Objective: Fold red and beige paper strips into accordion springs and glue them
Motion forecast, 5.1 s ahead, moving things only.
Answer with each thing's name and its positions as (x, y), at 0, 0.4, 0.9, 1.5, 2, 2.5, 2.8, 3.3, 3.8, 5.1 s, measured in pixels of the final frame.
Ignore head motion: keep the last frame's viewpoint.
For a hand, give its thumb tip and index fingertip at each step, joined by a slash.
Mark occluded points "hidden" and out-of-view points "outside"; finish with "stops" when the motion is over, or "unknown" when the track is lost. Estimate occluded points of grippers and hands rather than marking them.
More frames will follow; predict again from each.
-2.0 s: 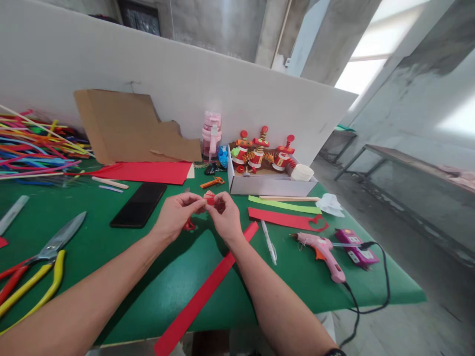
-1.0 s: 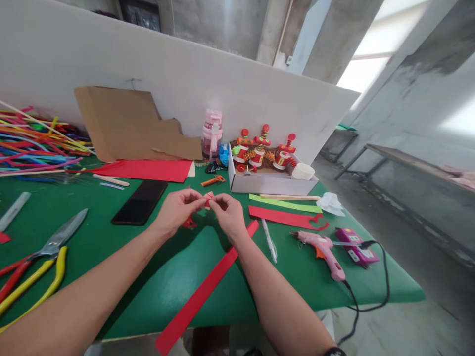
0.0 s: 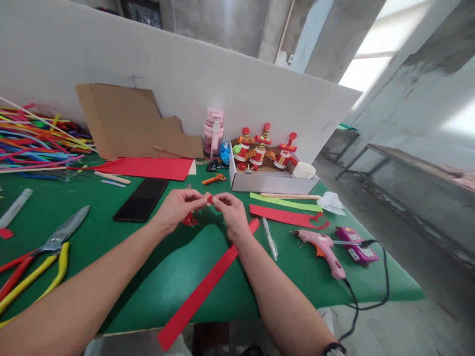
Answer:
red and beige accordion paper spring: (209, 199) (212, 188) (215, 192) (211, 191) (211, 194) (212, 193) (213, 189) (210, 198) (204, 200) (200, 194)
left hand: (212, 199)/(207, 204) (207, 195)/(207, 197) (203, 188)/(204, 186) (208, 194)/(204, 183) (208, 198)/(206, 183) (205, 193)/(203, 184) (198, 181)/(197, 177) (204, 192)/(206, 177) (203, 193)/(204, 179) (200, 187)/(198, 175)
right hand: (212, 197)/(213, 201) (222, 182)/(214, 191) (217, 190)/(222, 189) (208, 198)/(218, 188) (211, 201)/(208, 187) (213, 200)/(210, 187) (213, 194)/(214, 188) (213, 194)/(207, 193) (212, 193)/(196, 198) (207, 201)/(207, 199)

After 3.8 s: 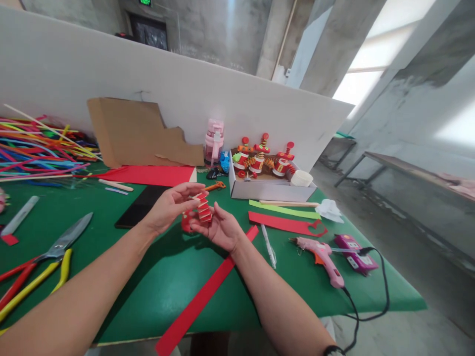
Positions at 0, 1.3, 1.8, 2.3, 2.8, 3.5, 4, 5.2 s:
red and beige accordion paper spring: (203, 208) (200, 201) (198, 193) (191, 191) (198, 198) (213, 210) (212, 213) (209, 199)
left hand: (203, 200)/(204, 187) (200, 194)/(198, 183) (191, 186)/(188, 177) (185, 182)/(181, 175) (196, 192)/(195, 179) (197, 194)/(199, 179) (208, 213)/(211, 200) (204, 203)/(205, 189)
right hand: (211, 200)/(196, 205) (206, 208)/(207, 206) (220, 198)/(221, 201) (222, 205)/(223, 203) (216, 197)/(208, 197) (225, 199)/(208, 199) (220, 196)/(207, 203) (215, 199)/(215, 196)

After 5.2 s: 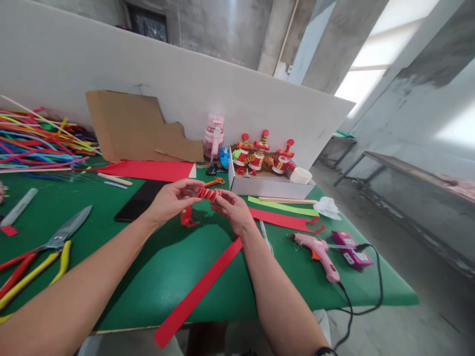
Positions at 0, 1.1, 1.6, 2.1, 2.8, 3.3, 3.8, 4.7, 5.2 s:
red and beige accordion paper spring: (208, 194) (221, 186) (227, 187) (224, 186) (224, 186) (225, 186) (222, 186) stops
red utility knife: (186, 214) (186, 214) (186, 214) (186, 214) (191, 194) (188, 202) stops
right hand: (215, 194)/(215, 192) (226, 189)/(226, 191) (230, 188)/(230, 189) (228, 189)/(228, 190) (228, 189)/(228, 191) (229, 189)/(229, 191) (227, 189)/(226, 191) (229, 189)/(228, 193) (226, 190)/(226, 195)

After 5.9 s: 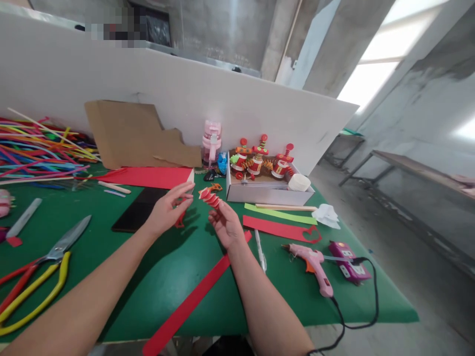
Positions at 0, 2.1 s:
red and beige accordion paper spring: (210, 198) (213, 207)
right hand: (217, 199)/(216, 200) (154, 281)/(140, 255)

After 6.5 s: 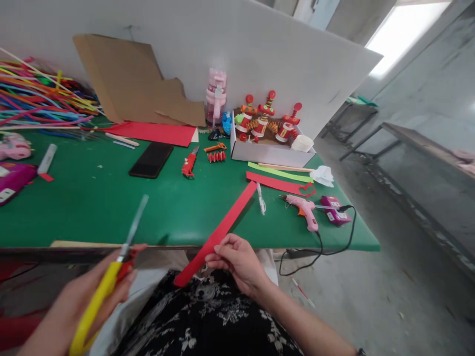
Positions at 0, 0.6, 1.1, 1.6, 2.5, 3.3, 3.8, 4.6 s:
long red paper strip: (220, 232) (226, 216) (227, 213) (228, 214) (226, 215) (229, 212) (227, 217) (226, 218)
right hand: (213, 243)/(220, 244) (217, 225)/(217, 229) (215, 226)/(215, 226) (216, 226)/(218, 232) (215, 225)/(218, 232) (216, 225)/(219, 230) (227, 212)/(229, 218) (222, 216)/(224, 224)

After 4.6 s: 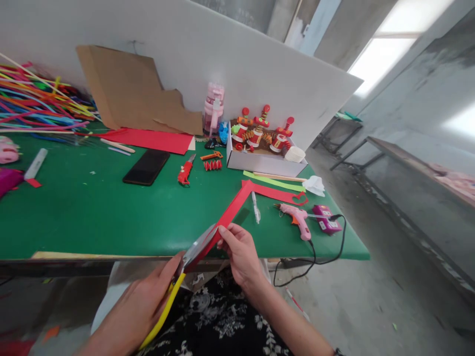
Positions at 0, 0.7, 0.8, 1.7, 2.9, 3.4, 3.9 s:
long red paper strip: (221, 226) (228, 225) (224, 223) (221, 218) (197, 243) (189, 241) (183, 251)
scissors with red and yellow handles: (183, 264) (139, 234) (141, 235) (161, 246) hidden hidden (74, 189)
left hand: (169, 285)/(187, 253) (152, 256)/(150, 230) unknown
right hand: (218, 225)/(219, 233) (237, 207)/(238, 213) (235, 204)/(236, 209) (228, 202)/(232, 208) (248, 193)/(247, 197) (244, 212)/(247, 219) (237, 214)/(237, 218)

